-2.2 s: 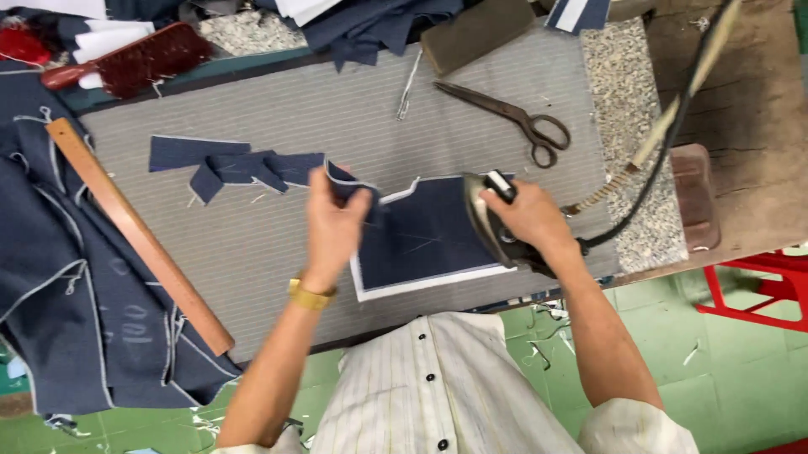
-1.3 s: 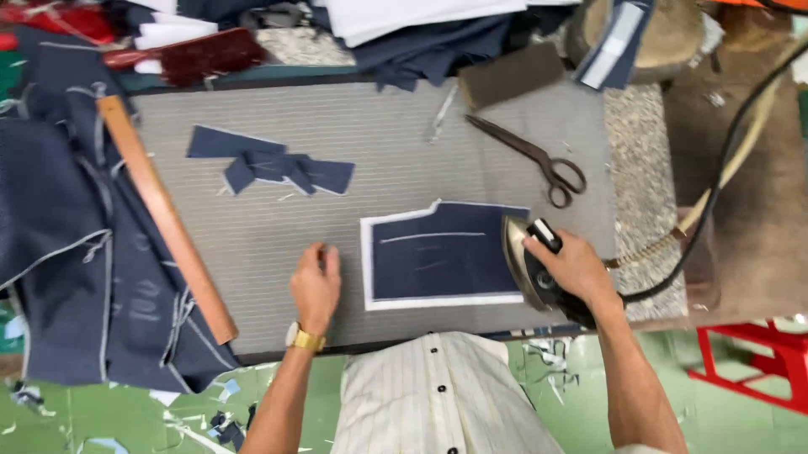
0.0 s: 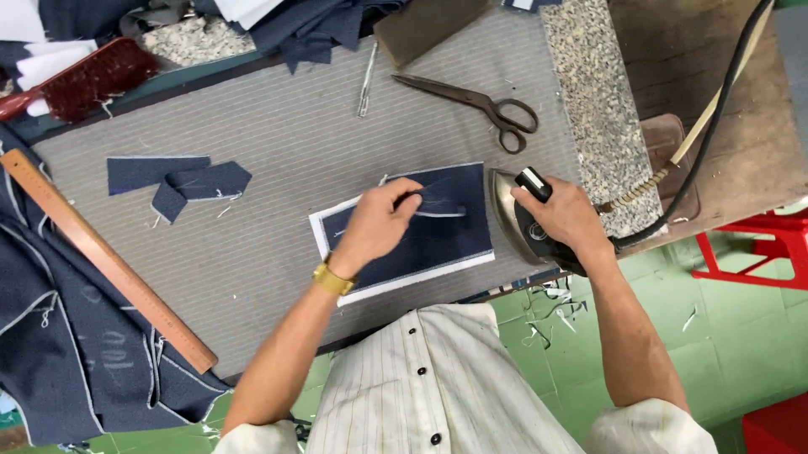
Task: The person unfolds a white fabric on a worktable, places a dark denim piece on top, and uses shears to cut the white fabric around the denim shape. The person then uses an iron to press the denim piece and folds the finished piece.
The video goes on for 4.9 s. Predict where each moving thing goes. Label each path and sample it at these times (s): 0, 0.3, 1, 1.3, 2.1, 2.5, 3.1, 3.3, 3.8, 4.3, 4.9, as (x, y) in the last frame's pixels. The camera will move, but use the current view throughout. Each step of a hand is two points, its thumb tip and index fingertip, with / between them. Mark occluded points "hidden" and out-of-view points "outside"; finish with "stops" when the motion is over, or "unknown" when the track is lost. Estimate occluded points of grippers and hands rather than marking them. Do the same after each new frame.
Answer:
steam iron: (533, 223) (534, 223) (368, 253) (359, 245) (530, 229) stops
small denim strip: (402, 220) (402, 220) (402, 220) (402, 220) (411, 220) (420, 197) (407, 226) (407, 226) (407, 226) hidden hidden
small denim strip: (436, 203) (418, 234) hidden hidden (413, 235) (425, 199) (412, 228) (412, 228) (412, 228) hidden hidden
pointed denim strip: (199, 187) (199, 187) (199, 187) (199, 187) (199, 187) (199, 187) (199, 187) (207, 188) (229, 188) (409, 209) (408, 237)
left hand: (412, 199)/(421, 192) (388, 230)/(389, 223) (265, 267)/(262, 265) (270, 247)/(265, 243) (394, 240)/(389, 237) (415, 195)/(413, 196) (273, 239)/(272, 243) (188, 206)/(162, 204) (225, 186)/(234, 185) (395, 234)/(411, 237) (406, 191)/(414, 160)
right hand: (512, 192)/(540, 208) (510, 196)/(536, 209) (317, 281)/(339, 260) (312, 262)/(331, 250) (503, 206)/(523, 207) (502, 206)/(527, 208) (508, 203)/(529, 214) (509, 205)/(529, 216) (502, 210)/(527, 215) (500, 208)/(523, 208) (500, 209)/(522, 208)

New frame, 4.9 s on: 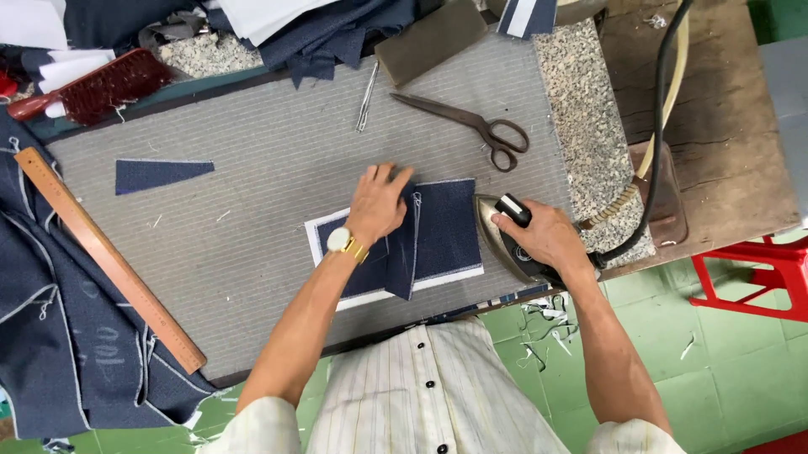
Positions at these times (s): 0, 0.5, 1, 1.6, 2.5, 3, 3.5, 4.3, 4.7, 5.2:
steam iron: (518, 240) (516, 240) (476, 258) (384, 209) (462, 307) (543, 254) (547, 251) (538, 253) stops
tapered denim strip: (158, 174) (158, 174) (158, 174) (158, 174) (227, 196) (393, 216) (398, 247) (385, 235) stops
left hand: (401, 201)/(410, 172) (400, 204)/(407, 188) (315, 283)/(315, 275) (173, 212)/(158, 213) (225, 201)/(219, 196) (385, 234)/(389, 219) (416, 221)/(411, 211) (364, 195)/(363, 187) (325, 215)/(325, 208) (369, 185)/(368, 182)
right hand: (489, 221)/(511, 221) (488, 220)/(509, 221) (449, 242)/(471, 238) (358, 177)/(386, 180) (432, 309)/(450, 306) (520, 239)/(539, 246) (519, 229)/(540, 244) (514, 233)/(536, 244) stops

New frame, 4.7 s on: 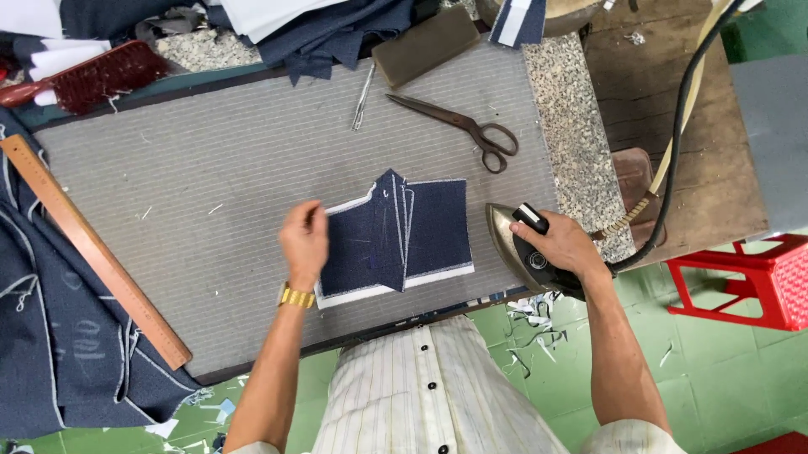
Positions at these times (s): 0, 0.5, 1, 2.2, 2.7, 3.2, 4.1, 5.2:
steam iron: (530, 250) (530, 250) (466, 257) (458, 306) (692, 206) (670, 179) stops
denim piece with white stripe: (518, 21) (518, 21) (518, 21) (518, 21) (518, 21) (518, 21) outside (575, 172)
left hand: (323, 210)/(322, 203) (367, 181)/(366, 179) (228, 253)/(224, 266) (267, 254)/(259, 249) (289, 242)/(272, 241) (286, 249)/(265, 247) (290, 250)/(267, 247) (333, 260)/(294, 262)
right hand: (507, 231)/(527, 241) (507, 228)/(526, 237) (448, 233)/(467, 228) (444, 290)/(451, 287) (683, 172)/(692, 201) (669, 145)/(685, 154) outside (576, 159)/(582, 149)

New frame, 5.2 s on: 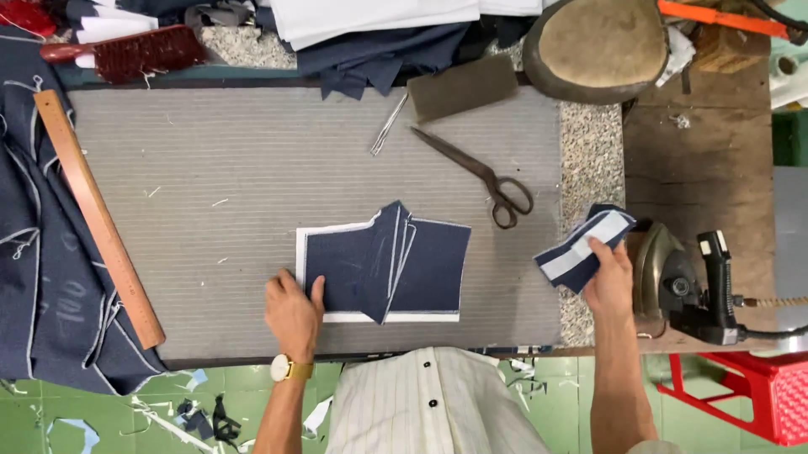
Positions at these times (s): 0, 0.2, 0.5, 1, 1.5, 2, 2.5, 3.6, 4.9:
denim panel with white lining: (381, 269) (381, 269) (381, 269) (380, 267) (415, 268) (413, 269) (436, 264) (442, 290) (529, 168)
denim piece with white stripe: (585, 247) (517, 255) (414, 262) (385, 270) hidden hidden hidden hidden hidden
left hand: (322, 279)/(284, 272) (323, 277)/(291, 269) (322, 277)/(298, 267) (321, 277)/(301, 266) (420, 285)/(401, 263) (392, 274)/(376, 261) (444, 287)/(424, 266) (441, 289)/(439, 281) (423, 277)/(423, 268)
right hand: (587, 237)/(597, 227) (518, 247)/(527, 237) (411, 261)/(417, 246) (471, 285)/(475, 272) (469, 288)/(470, 276) (460, 293)/(462, 275) (468, 292)/(467, 276) (460, 292)/(461, 270) (565, 179)/(573, 152)

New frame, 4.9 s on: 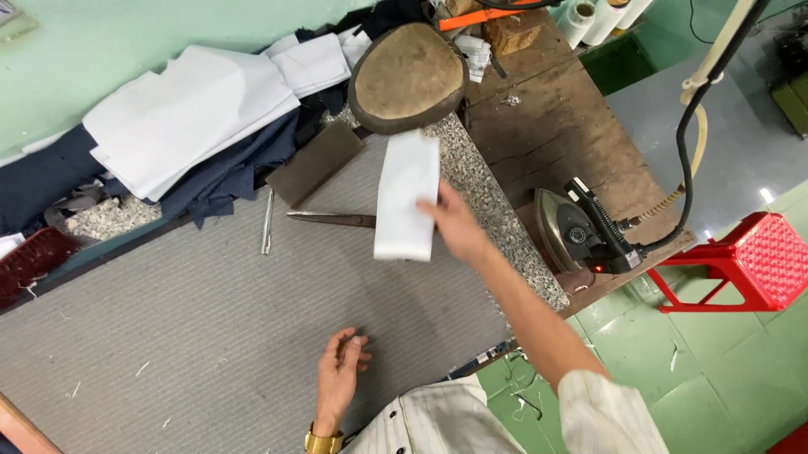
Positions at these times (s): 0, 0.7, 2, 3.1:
denim panel with white lining: (408, 198) (412, 82) (412, 82) hidden
metal shears: (347, 221) (347, 221) (347, 221) (366, 220)
left hand: (356, 340)/(357, 330) (332, 351)/(329, 341) (352, 360)/(342, 341) outside
right hand: (416, 204)/(417, 177) (459, 233)/(456, 221) (493, 260)/(496, 235) (423, 244)/(424, 227)

